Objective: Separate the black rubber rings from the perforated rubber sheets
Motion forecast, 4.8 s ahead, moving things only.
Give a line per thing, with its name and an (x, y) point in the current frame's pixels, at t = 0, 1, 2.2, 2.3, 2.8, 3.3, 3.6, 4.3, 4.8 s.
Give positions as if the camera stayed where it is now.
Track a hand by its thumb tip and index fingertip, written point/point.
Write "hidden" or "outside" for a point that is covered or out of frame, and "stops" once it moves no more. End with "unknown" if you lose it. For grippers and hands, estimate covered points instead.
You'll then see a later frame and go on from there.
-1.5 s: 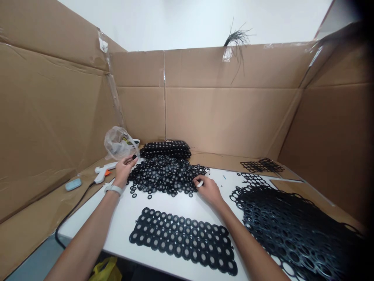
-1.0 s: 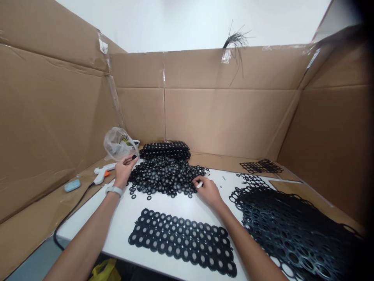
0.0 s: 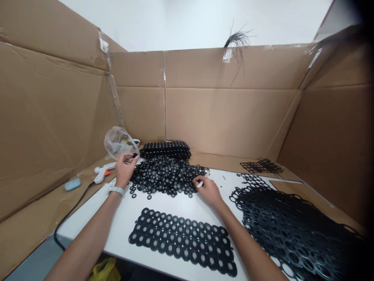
small black rubber ring: (135, 155) (134, 156) (134, 155) (134, 156) (135, 155) (143, 163) (153, 167) (155, 167) (156, 168)
left hand: (138, 156)/(133, 156) (138, 156)/(132, 156) (138, 156)/(133, 155) (138, 156)/(133, 156) (139, 157)/(134, 152) (151, 162)/(151, 157) (162, 167)/(163, 162) (165, 167)/(162, 162) (166, 168)/(163, 165)

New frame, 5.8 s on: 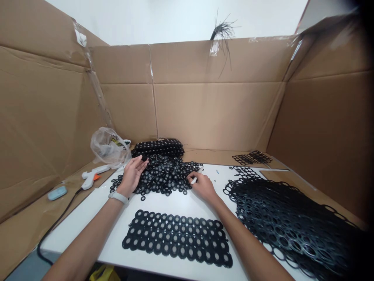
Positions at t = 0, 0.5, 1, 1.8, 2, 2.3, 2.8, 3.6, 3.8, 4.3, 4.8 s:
small black rubber ring: (144, 158) (143, 158) hidden hidden hidden hidden hidden (151, 167) (152, 166) (146, 161) (148, 159)
left hand: (142, 157)/(141, 160) (140, 158)/(139, 156) (152, 163)/(152, 158) (156, 166)/(155, 158) (154, 166)/(155, 158) (152, 166)/(156, 159) (153, 165)/(156, 159) (156, 164)/(156, 159) (157, 163)/(157, 160) (150, 158)/(150, 154) (148, 159)/(148, 155)

